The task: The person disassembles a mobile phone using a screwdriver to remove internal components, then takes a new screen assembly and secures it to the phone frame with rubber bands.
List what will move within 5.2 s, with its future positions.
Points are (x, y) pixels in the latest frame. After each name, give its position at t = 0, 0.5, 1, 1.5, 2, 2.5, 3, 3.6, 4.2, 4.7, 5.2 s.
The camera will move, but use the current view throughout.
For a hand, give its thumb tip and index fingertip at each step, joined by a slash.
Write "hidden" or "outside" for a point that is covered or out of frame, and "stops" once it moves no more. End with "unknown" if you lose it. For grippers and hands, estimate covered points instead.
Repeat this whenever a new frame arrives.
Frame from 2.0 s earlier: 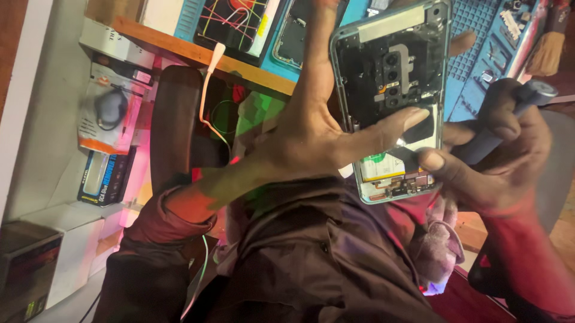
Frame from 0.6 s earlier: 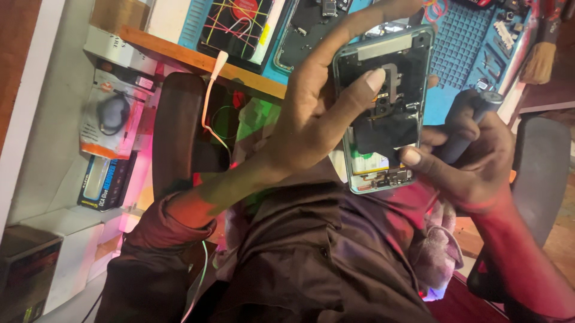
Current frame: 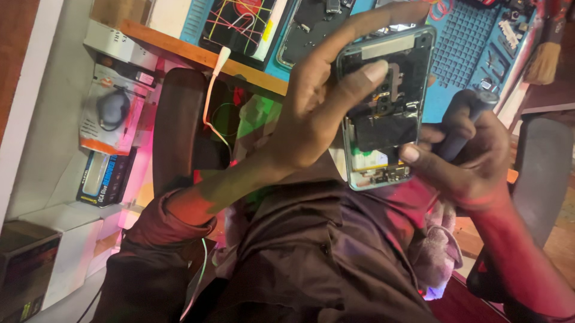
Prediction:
opened light-blue smartphone: (384, 109) (380, 113) (384, 112) (382, 116) (382, 112) (360, 119) (376, 148) (380, 147) (377, 150) stops
gray precision screwdriver: (460, 133) (457, 136) (462, 142) (458, 145) (461, 141) (439, 130) (499, 77) (494, 83) (465, 100) (466, 89) (464, 84)
left hand: (376, 74)/(392, 29) (378, 75)/(403, 35) (394, 67)/(390, 44) (394, 73)/(390, 47) (389, 81)/(372, 6) (395, 94)/(397, 41) (411, 138)/(421, 88) (413, 140)/(423, 88) (398, 105)/(415, 86) (350, 72)/(405, 88) (355, 69)/(406, 89)
right hand: (409, 154)/(457, 138) (404, 156)/(452, 148) (405, 153)/(453, 154) (402, 159)/(449, 152) (406, 158)/(457, 152) (420, 154)/(426, 135) (495, 95)/(534, 55) (484, 105)/(566, 63) (451, 101)/(511, 63) (452, 87)/(508, 60) (463, 96)/(504, 55)

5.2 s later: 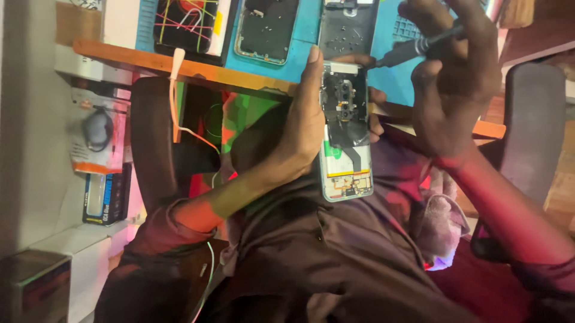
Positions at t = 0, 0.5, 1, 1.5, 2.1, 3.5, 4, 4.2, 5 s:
gray precision screwdriver: (422, 46) (427, 41) (423, 48) (426, 47) (422, 58) (419, 63) (422, 62) (427, 64) (448, 61)
left hand: (308, 50)/(369, 62) (311, 51)/(370, 64) (314, 48)/(372, 65) (312, 49)/(373, 65) (317, 51)/(375, 68) (321, 49)/(376, 67) (320, 51)/(374, 69) (322, 54)/(375, 73) (313, 52)/(380, 69)
right hand: (424, 58)/(457, 7) (415, 49)/(458, 7) (424, 67)/(445, 30) (424, 55)/(456, 9) (440, 56)/(466, 10) (437, 59)/(464, 19) (434, 54)/(470, 14) (424, 65)/(472, 20) (429, 79)/(515, 28)

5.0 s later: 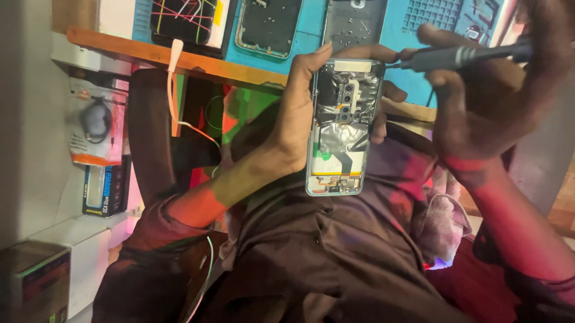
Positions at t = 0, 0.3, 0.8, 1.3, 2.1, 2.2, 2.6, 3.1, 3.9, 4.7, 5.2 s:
opened light-blue smartphone: (343, 127) (346, 127) (345, 127) (342, 129) (343, 137) (343, 136) (346, 133) (350, 131) (344, 131) (347, 134) (332, 112)
gray precision screwdriver: (465, 57) (486, 43) (468, 66) (438, 75) (420, 89) (419, 85) (475, 42) (470, 52) (431, 65) (448, 43) outside
left hand: (321, 44)/(391, 64) (323, 42)/(394, 63) (317, 45)/(387, 58) (330, 57)/(390, 75) (336, 71)/(389, 90) (336, 70)/(389, 89) (321, 53)/(390, 70) (321, 49)/(390, 69) (311, 50)/(381, 59) (314, 46)/(385, 59) (284, 17)/(359, 27)
right hand: (443, 75)/(543, 21) (459, 61)/outside (380, 117)/(400, 76) (376, 96)/(385, 79) (356, 113)/(371, 90) (359, 115)/(373, 93) (473, 50)/(470, 20) (439, 62)/(524, 13) (459, 53)/(481, 7) (445, 61)/outside outside

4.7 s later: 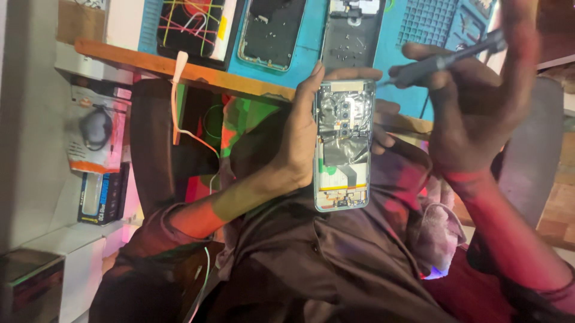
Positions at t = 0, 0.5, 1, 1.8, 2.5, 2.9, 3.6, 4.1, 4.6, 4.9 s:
opened light-blue smartphone: (345, 145) (331, 124) (313, 106) (331, 116) (365, 117) (361, 117) (358, 118) (363, 115) (364, 110) (358, 115)
gray precision screwdriver: (438, 63) outside outside outside (440, 10) (419, 10) (394, 54) (397, 27) (387, 14) (391, 4)
left hand: (314, 62)/(381, 75) (286, 36)/(356, 46) (258, 17)/(330, 17) (292, 16)/(366, 25) (343, 15)/(384, 54) (334, 19)/(394, 36) (325, 20)/(387, 53) (347, 29)/(378, 40) (345, 23)/(389, 57) (340, 23)/(381, 55)
right hand: (436, 79)/(517, 6) outside outside outside (427, 18)/outside (400, 19)/outside (392, 52)/(419, 8) (376, 22)/outside (405, 31)/outside (414, 8)/outside

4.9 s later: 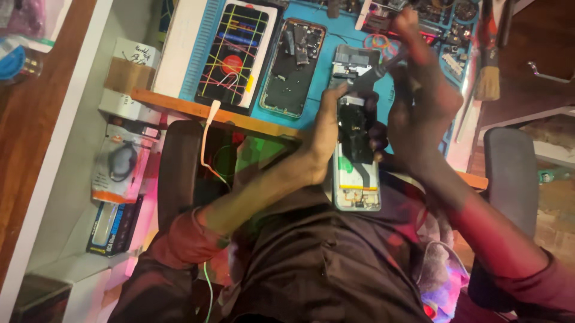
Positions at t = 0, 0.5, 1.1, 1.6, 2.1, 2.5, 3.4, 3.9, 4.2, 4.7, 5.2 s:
gray precision screwdriver: (378, 71) (376, 75) (379, 77) (380, 81) (382, 80) (391, 78) (392, 74) (380, 77) (385, 73) (404, 65) (408, 60)
left hand: (341, 82)/(374, 106) (335, 86)/(375, 110) (337, 80)/(376, 110) (345, 77)/(382, 104) (343, 83)/(384, 103) (344, 85)/(386, 103) (343, 82)/(381, 98) (341, 79)/(384, 103) (346, 78)/(386, 104) (341, 75)/(389, 107) (345, 77)/(395, 94)
right hand: (395, 74)/(400, 29) (379, 85)/(391, 37) (386, 84)/(394, 44) (410, 72)/(401, 32) (393, 96)/(403, 45) (404, 101)/(409, 37) (399, 88)/(410, 35) (385, 81)/(403, 40) (388, 81)/(414, 33) (399, 73)/(457, 18) (416, 64)/(453, 23)

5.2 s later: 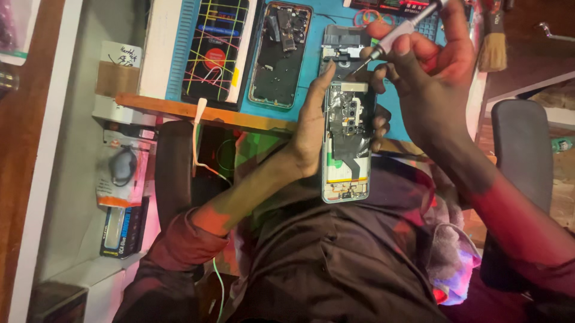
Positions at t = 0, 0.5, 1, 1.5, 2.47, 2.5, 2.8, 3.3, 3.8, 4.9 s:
opened light-blue smartphone: (349, 142) (348, 145) (346, 142) (347, 142) (333, 128) (328, 127) (337, 132) (340, 135) (342, 136) (346, 142)
gray precision screwdriver: (394, 38) (394, 52) (378, 74) (360, 82) (432, 32) (431, 31) (425, 28) (419, 47) (388, 59) (374, 72)
left hand: (327, 63)/(382, 76) (331, 69)/(383, 100) (331, 65)/(369, 84) (326, 64)/(365, 79) (334, 64)/(365, 61) (335, 62)/(364, 60) (344, 75)/(381, 74) (314, 47)/(380, 79) (316, 49)/(364, 63) (314, 55)/(374, 79)
right hand: (402, 41)/outside (386, 61)/outside (369, 78)/(397, 34) (362, 88)/(373, 51) (413, 39)/outside (412, 39)/outside (412, 44)/outside (410, 54)/outside (382, 65)/outside (378, 60)/(375, 22)

